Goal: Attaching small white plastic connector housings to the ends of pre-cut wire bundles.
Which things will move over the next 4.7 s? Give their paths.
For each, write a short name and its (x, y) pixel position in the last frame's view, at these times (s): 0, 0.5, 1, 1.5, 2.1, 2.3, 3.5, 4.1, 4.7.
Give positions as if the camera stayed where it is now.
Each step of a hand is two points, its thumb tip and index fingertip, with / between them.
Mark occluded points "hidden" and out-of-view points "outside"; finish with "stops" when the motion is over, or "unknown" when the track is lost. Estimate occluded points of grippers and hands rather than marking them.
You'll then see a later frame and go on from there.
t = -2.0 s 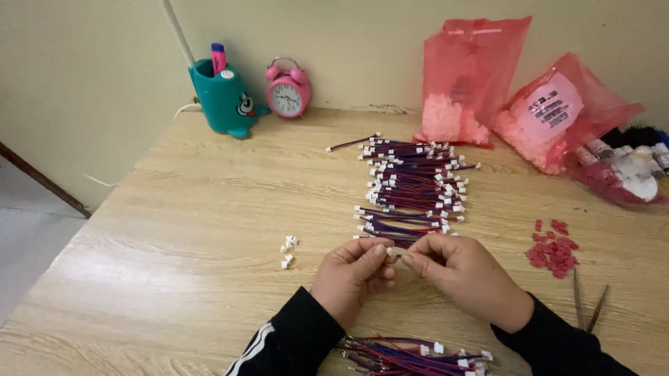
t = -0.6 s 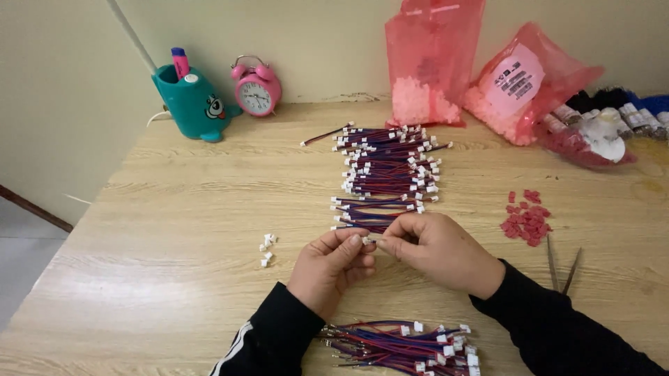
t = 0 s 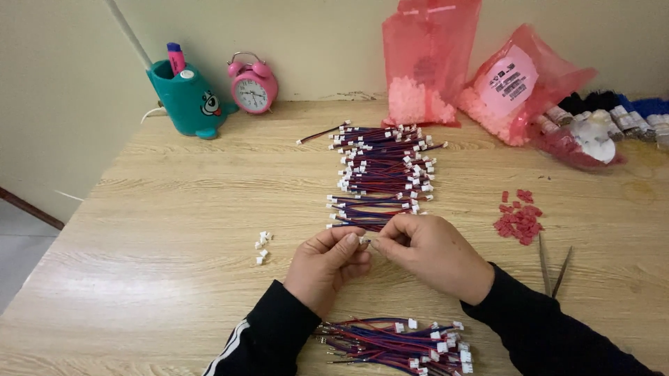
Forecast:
red and blue wire pair: (377, 243) (380, 243) (377, 242) (376, 238) (375, 235) (377, 235) (392, 208) stops
small white connector housing: (363, 241) (366, 241) (366, 241) (367, 238) (362, 234) (365, 234) (361, 203) stops
red and blue wire pair: hidden hidden hidden hidden hidden hidden (375, 301) (418, 246) (421, 246)
left hand: (354, 239)/(360, 233) (358, 241)/(362, 236) (359, 240)/(364, 237) (362, 238)/(367, 235) (356, 236)/(360, 232) (355, 233)/(359, 230) (369, 253)/(372, 240) (412, 245)/(412, 261) (411, 246)/(409, 257)
right hand: (374, 243)/(383, 251) (373, 243)/(380, 252) (373, 242)/(378, 252) (373, 239)/(377, 251) (375, 236)/(377, 247) (377, 234)/(376, 244) (411, 298)/(413, 291) (424, 252)/(428, 247) (430, 245)/(436, 263)

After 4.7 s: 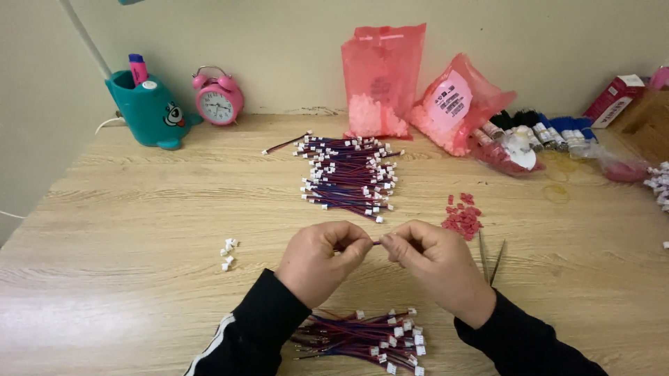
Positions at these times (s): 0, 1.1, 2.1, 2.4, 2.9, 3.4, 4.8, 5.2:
red and blue wire pair: (377, 242) (333, 233) (331, 229) (333, 233) (331, 229) (332, 230) (318, 223) (322, 221)
left hand: (368, 242)/(367, 252) (314, 230)/(322, 228) (317, 231)/(317, 237) (323, 235)/(325, 237) (323, 231)/(327, 231) (320, 233)/(320, 227) (309, 221)/(314, 228) (310, 223)/(314, 222)
right hand: (384, 240)/(391, 257) (339, 227)/(341, 239) (337, 225)/(344, 239) (338, 227)/(338, 238) (334, 227)/(332, 232) (337, 228)/(337, 233) (317, 226)/(318, 230) (328, 220)/(327, 225)

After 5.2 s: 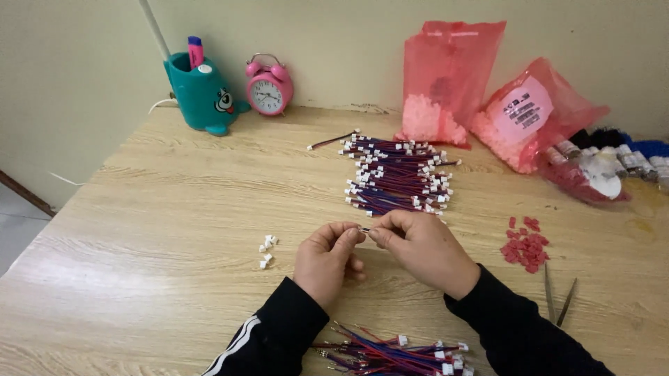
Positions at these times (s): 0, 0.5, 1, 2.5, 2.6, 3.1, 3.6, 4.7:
red and blue wire pair: (368, 230) (367, 234) (369, 234) (364, 242) (362, 243) (365, 242) (370, 243) (371, 250)
left hand: (354, 229)/(358, 229) (357, 229)/(363, 235) (357, 234)/(363, 236) (269, 270)/(258, 257) (271, 270)/(258, 257) (286, 246)/(291, 241) (348, 233)/(357, 232) (351, 239)/(360, 241)
right hand: (377, 230)/(373, 235) (377, 234)/(371, 236) (373, 237)/(377, 244) (373, 245)/(369, 250) (371, 245)/(369, 251) (373, 243)/(369, 250) (377, 244)/(379, 252) (378, 252)/(380, 257)

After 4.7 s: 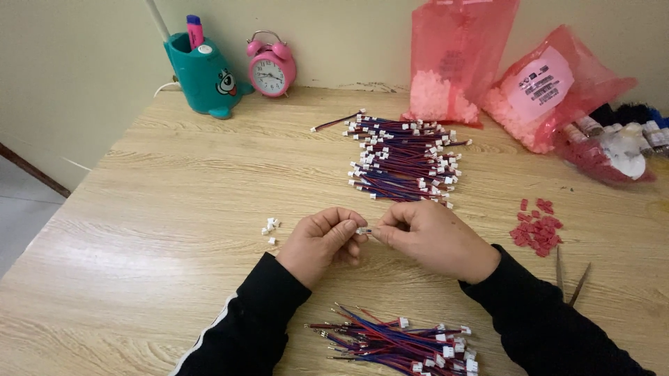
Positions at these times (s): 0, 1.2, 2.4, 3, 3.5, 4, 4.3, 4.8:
red and blue wire pair: (373, 232) (376, 230) (401, 221) (401, 221) (401, 221) (401, 221) (401, 221) (395, 202)
small white connector housing: (362, 231) (365, 227) (363, 198) stops
red and blue wire pair: hidden hidden hidden (381, 285) (378, 273) (386, 228) (398, 253) (386, 250)
metal tweezers: (569, 283) (569, 283) (569, 283) (569, 283) (569, 283) (569, 283) (569, 283) (578, 273)
left hand: (354, 221)/(363, 223) (357, 220)/(361, 218) (354, 216)/(356, 206) (390, 346)/(383, 312) (392, 340)/(394, 327) (404, 319)/(395, 276) (393, 251)/(394, 253) (377, 249)/(377, 259)
right hand: (380, 234)/(383, 239) (380, 227)/(380, 235) (393, 297)/(379, 290) (404, 280)/(402, 273) (411, 261)/(416, 259) (426, 230)/(430, 230) (402, 257)/(413, 250) (403, 207)/(400, 197)

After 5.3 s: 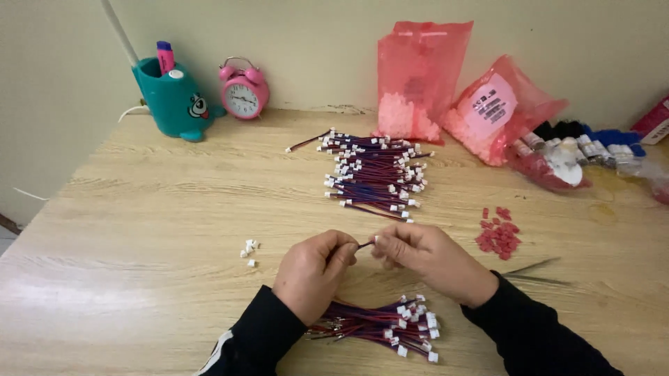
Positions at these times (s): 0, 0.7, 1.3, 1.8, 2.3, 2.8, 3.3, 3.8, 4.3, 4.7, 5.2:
red and blue wire pair: (362, 245) (373, 255) (365, 242) (354, 248) (352, 238) stops
left hand: (353, 246)/(356, 253) (369, 257)/(369, 264) (327, 248)/(332, 249) (340, 250)/(345, 250) (334, 237)/(336, 238) (336, 237)/(339, 236) (339, 235)/(340, 236) (334, 231)/(341, 235) (346, 238)/(346, 241) (344, 235)/(345, 239) (343, 235)/(344, 235)
right hand: (379, 240)/(372, 254) (384, 261)/(376, 253) (403, 235)/(404, 245) (359, 247)/(357, 244) (365, 240)/(367, 251) (364, 237)/(364, 248) (365, 236)/(364, 248) (363, 235)/(362, 247) stops

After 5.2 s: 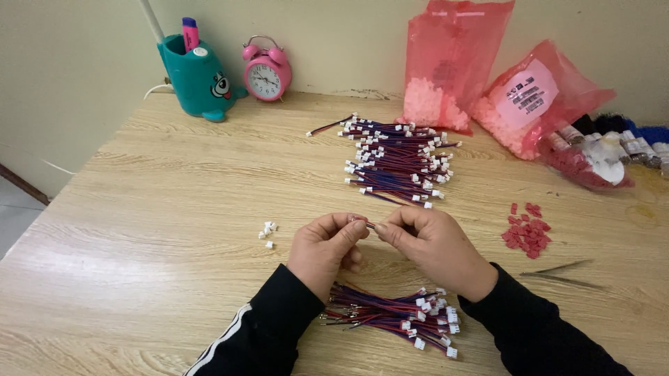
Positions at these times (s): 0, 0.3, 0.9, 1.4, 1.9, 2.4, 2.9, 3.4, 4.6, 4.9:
left hand: (363, 222)/(364, 222) (361, 221)/(362, 223) (357, 219)/(361, 222) (357, 219)/(360, 223) (359, 222)/(361, 224) (361, 221)/(362, 221) (355, 217)/(351, 204) (365, 224)/(367, 224) (359, 222)/(365, 227) (367, 225)/(371, 228)
right hand: (381, 226)/(382, 238) (382, 225)/(382, 237) (386, 224)/(385, 238) (388, 225)/(385, 237) (384, 224)/(383, 239) (378, 223)/(372, 223) (387, 218)/(383, 222) (385, 221)/(379, 225) (378, 223)/(370, 228) (382, 227)/(375, 231)

